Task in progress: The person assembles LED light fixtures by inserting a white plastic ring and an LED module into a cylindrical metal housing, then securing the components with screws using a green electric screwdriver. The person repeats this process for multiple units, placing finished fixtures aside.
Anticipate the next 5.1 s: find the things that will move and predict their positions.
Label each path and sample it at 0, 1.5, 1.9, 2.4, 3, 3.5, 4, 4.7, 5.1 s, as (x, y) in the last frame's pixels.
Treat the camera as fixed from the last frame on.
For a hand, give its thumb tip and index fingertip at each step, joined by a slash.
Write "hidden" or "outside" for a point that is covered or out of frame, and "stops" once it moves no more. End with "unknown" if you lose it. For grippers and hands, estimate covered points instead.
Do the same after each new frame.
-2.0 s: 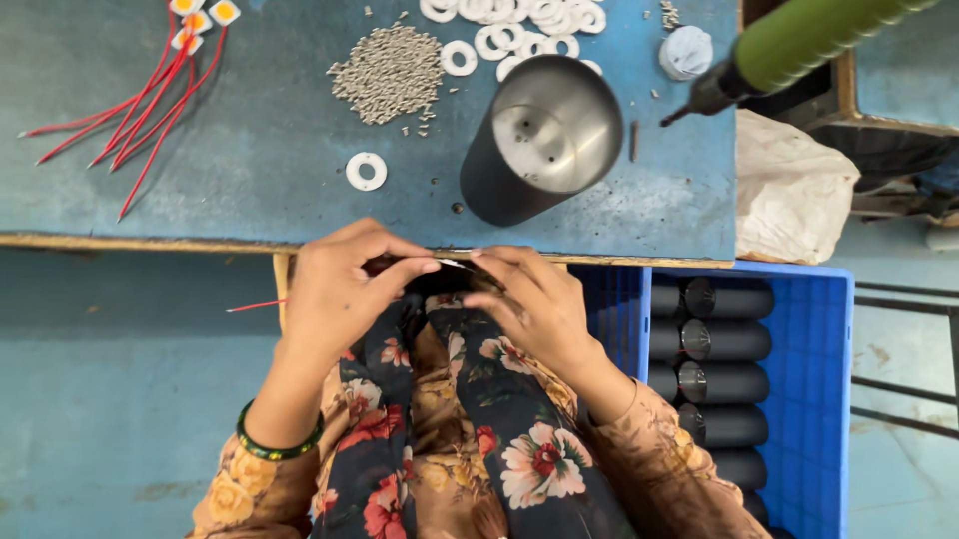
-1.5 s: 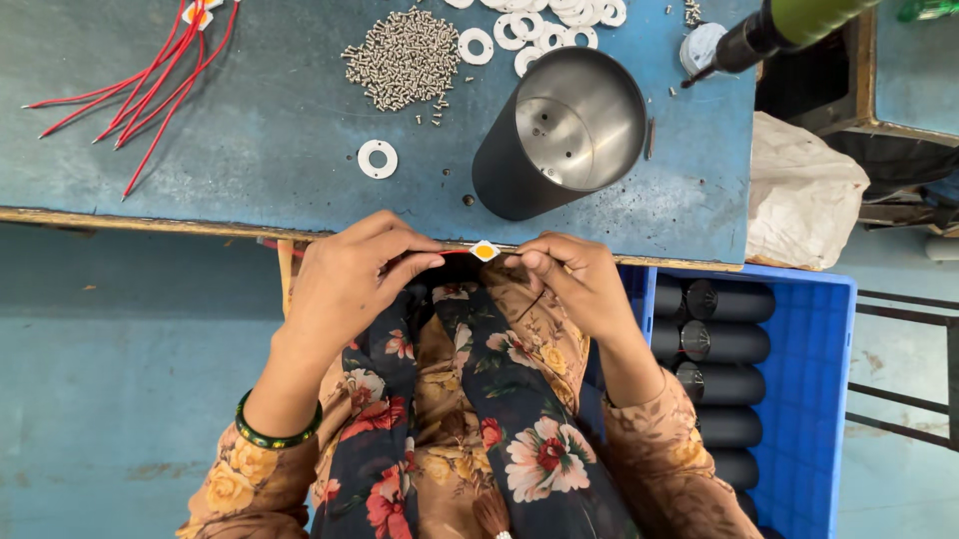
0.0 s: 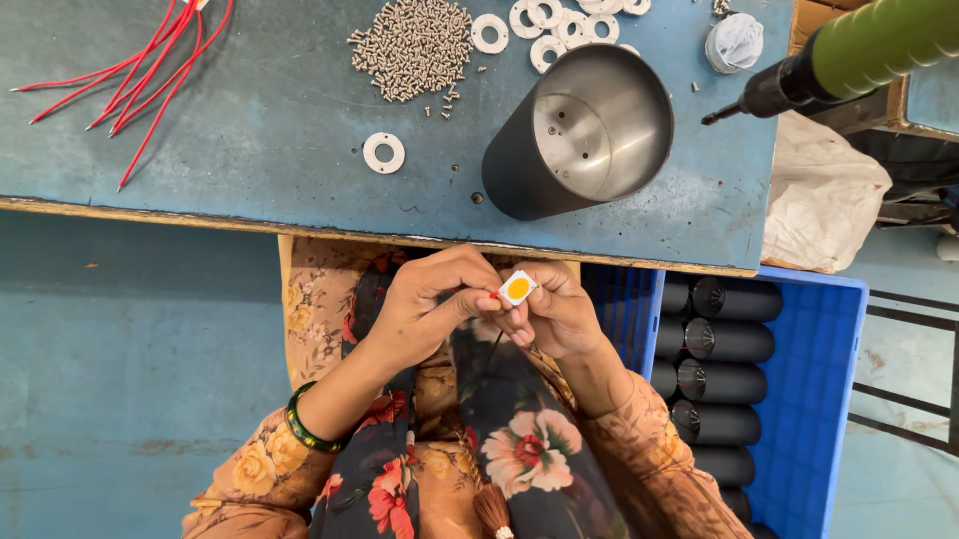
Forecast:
LED module with red and black wires: (517, 287) (499, 83) outside outside (692, 50) (590, 156) (613, 182) (618, 179) (565, 214)
left hand: (491, 298)/(499, 295) (470, 234)/(482, 220) (607, 103)/(603, 76) (580, 102)/(582, 76) (550, 126)/(549, 110) (511, 182)/(511, 162) (505, 201)/(516, 180) (509, 207)/(514, 191) (521, 217)/(513, 198)
right hand: (543, 286)/(519, 311) (655, 204)/(640, 189) (701, 104)/(704, 98) (669, 130)/(662, 116) (683, 192)/(668, 172) (632, 193)/(634, 179) (606, 192)/(628, 189) (611, 188)/(638, 183) (608, 197)/(613, 192)

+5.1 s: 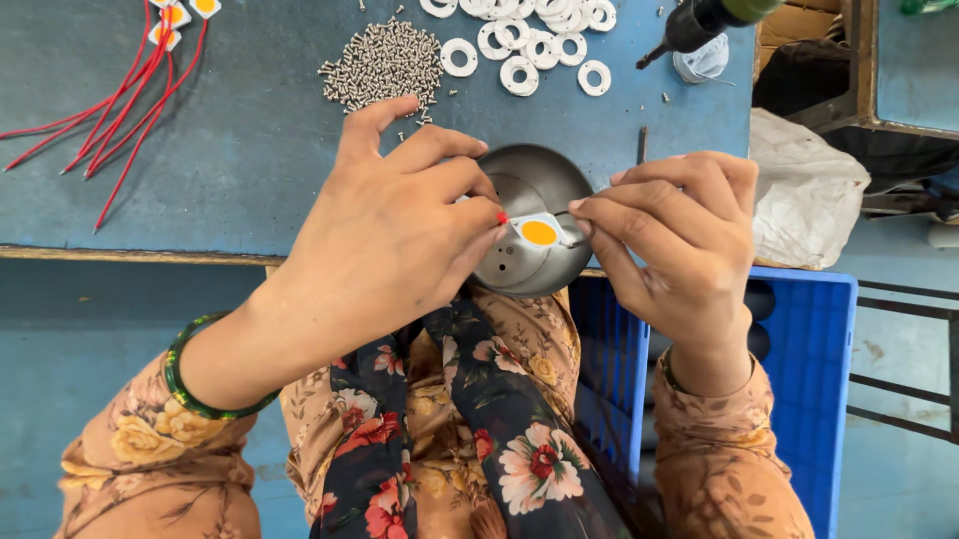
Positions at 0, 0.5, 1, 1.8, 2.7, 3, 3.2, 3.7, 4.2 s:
LED module with red and black wires: (539, 232) (547, 209) (550, 203) (576, 211) (570, 220) (549, 214) (541, 216) (535, 208) (537, 207)
left hand: (496, 237)/(487, 219) (500, 238)/(485, 220) (491, 217)/(470, 200) (513, 222)/(493, 204) (515, 223)/(498, 205) (507, 224)/(490, 207) (495, 225)/(480, 213) (491, 229)/(470, 214) (518, 248)/(527, 189)
right hand: (582, 213)/(586, 208) (573, 228)/(580, 220) (567, 237)/(571, 229) (573, 221)/(592, 205) (579, 230)/(591, 220) (569, 220)/(588, 213) (559, 230)/(582, 215) (561, 223)/(578, 215) (564, 220)/(574, 211)

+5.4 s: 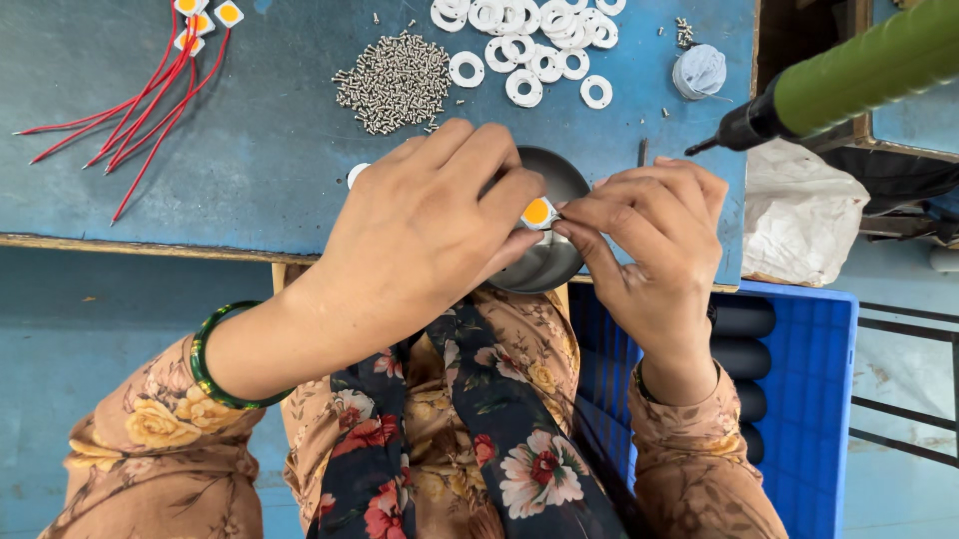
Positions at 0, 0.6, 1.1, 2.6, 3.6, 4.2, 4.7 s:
LED module with red and black wires: (536, 213) (532, 225) (542, 212) (543, 212) (498, 311) hidden hidden
black cylindrical metal housing: (529, 220) (529, 220) (529, 220) (529, 220) (501, 315) (472, 350) (457, 365)
left hand: (530, 245)/(525, 194) (536, 247)/(513, 210) (526, 245)/(521, 179) (538, 247)/(531, 195) (491, 338)/(490, 300) (418, 386)/(483, 361) (404, 404)/(435, 381)
right hand: (556, 222)/(572, 212) (558, 216)/(569, 210) (563, 218)/(575, 210) (563, 216)/(576, 201) (462, 361)/(532, 254) (457, 414)/(502, 294) (451, 425)/(490, 312)

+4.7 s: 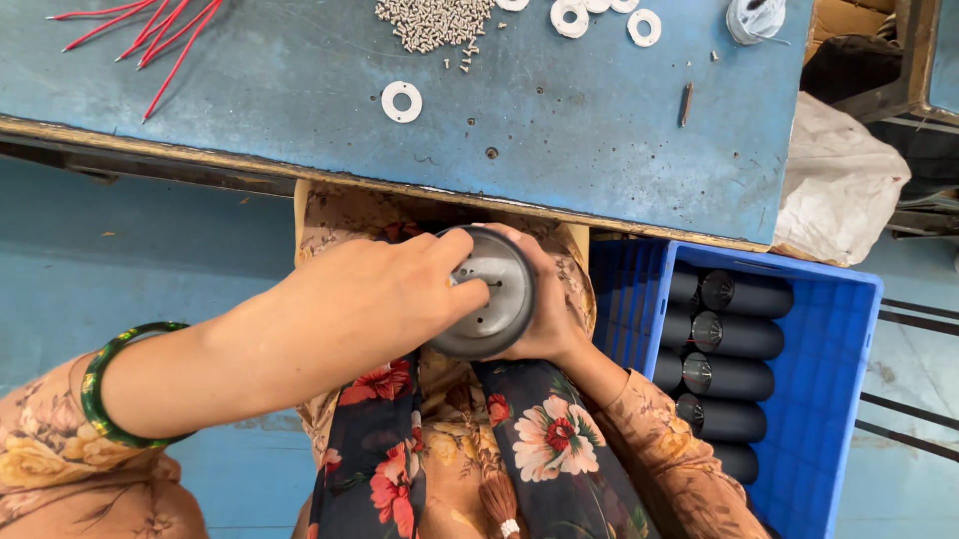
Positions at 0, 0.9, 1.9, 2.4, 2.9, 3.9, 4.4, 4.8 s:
black cylindrical metal housing: (478, 292) (482, 284) (495, 267) (492, 266) (476, 263) (486, 275) (484, 270) (466, 287)
left hand: (427, 313)/(460, 292) (463, 294)/(474, 277) (471, 275)/(479, 257) (463, 281)/(472, 262) (455, 274)/(463, 257) (473, 289)/(478, 276) (426, 343)/(463, 267) (415, 300)/(427, 286)
right hand: (465, 356)/(516, 240) (459, 325)/(517, 224) (465, 313)/(516, 204) (462, 317)/(536, 210) (451, 319)/(521, 209) (454, 319)/(509, 210) (463, 307)/(484, 197) (448, 312)/(487, 214)

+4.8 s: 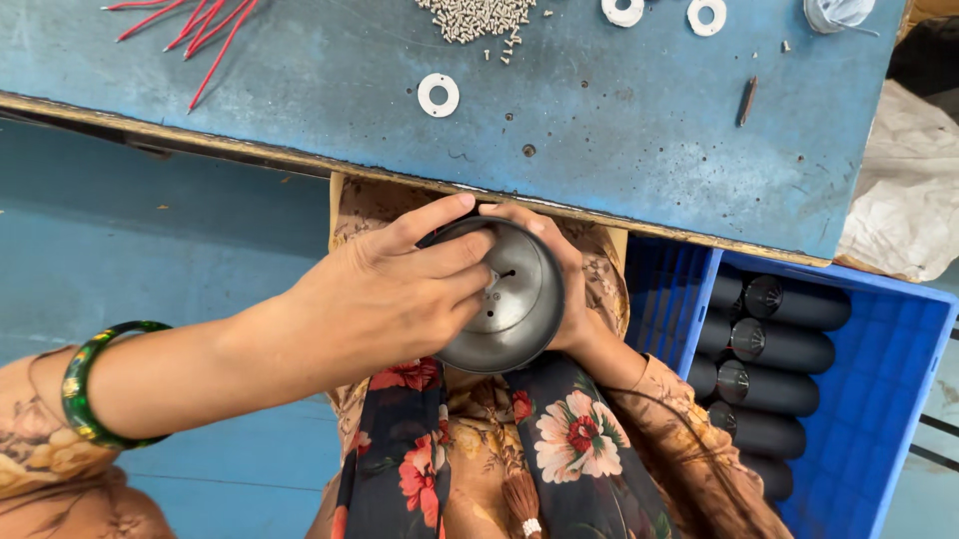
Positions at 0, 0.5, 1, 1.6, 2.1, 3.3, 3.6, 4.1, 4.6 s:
LED module with red and black wires: (501, 270) (500, 273) (499, 277) (538, 245) (558, 228) hidden hidden hidden hidden
black cylindrical metal housing: (494, 293) (499, 295) (507, 293) (503, 292) (585, 223) (556, 217) (547, 223) (538, 212) (537, 215)
left hand: (442, 305)/(455, 291) (437, 313)/(443, 287) (443, 313)/(453, 291) (455, 317)/(459, 303) (443, 130)/(460, 80) (543, 206)/(557, 179) (552, 186)/(551, 170) (546, 208)/(579, 178) (536, 194)/(584, 155)
right hand: (476, 315)/(520, 219) (479, 310)/(519, 218) (498, 291)/(510, 213) (480, 323)/(538, 216) (537, 302)/(559, 217) (546, 267)/(571, 193) (547, 268)/(571, 195) stops

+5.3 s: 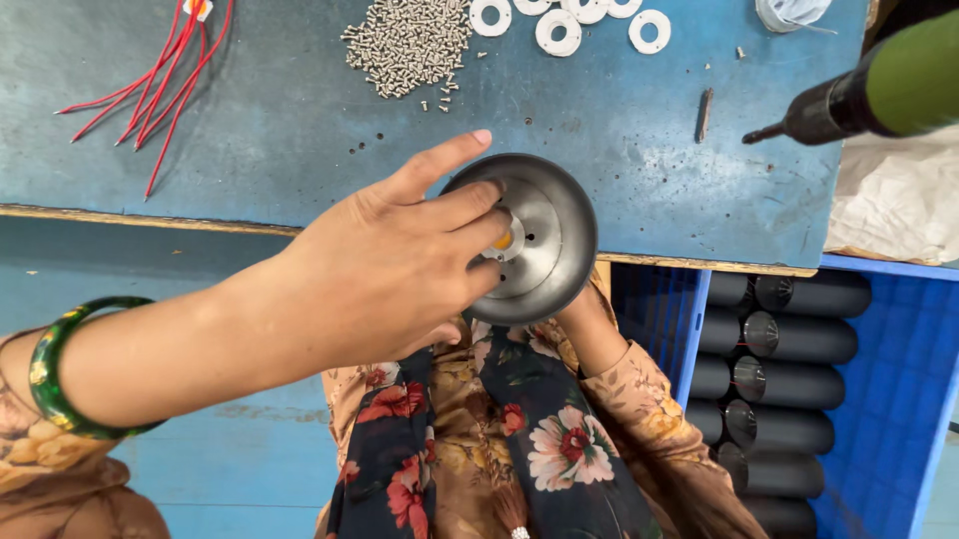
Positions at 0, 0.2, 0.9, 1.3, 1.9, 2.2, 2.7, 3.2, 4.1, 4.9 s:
black cylindrical metal housing: (517, 240) (514, 242) (515, 241) (513, 234) (516, 238) (517, 242) (522, 252) (531, 261) (525, 235) (532, 244)
left hand: (442, 327)/(478, 265) (448, 326)/(476, 262) (458, 320)/(474, 272) (460, 319)/(477, 270) (450, 330)/(476, 266) (462, 329)/(456, 262) (454, 286)/(462, 262) (449, 284)/(462, 266) (442, 259)/(458, 262) (442, 261)/(448, 260)

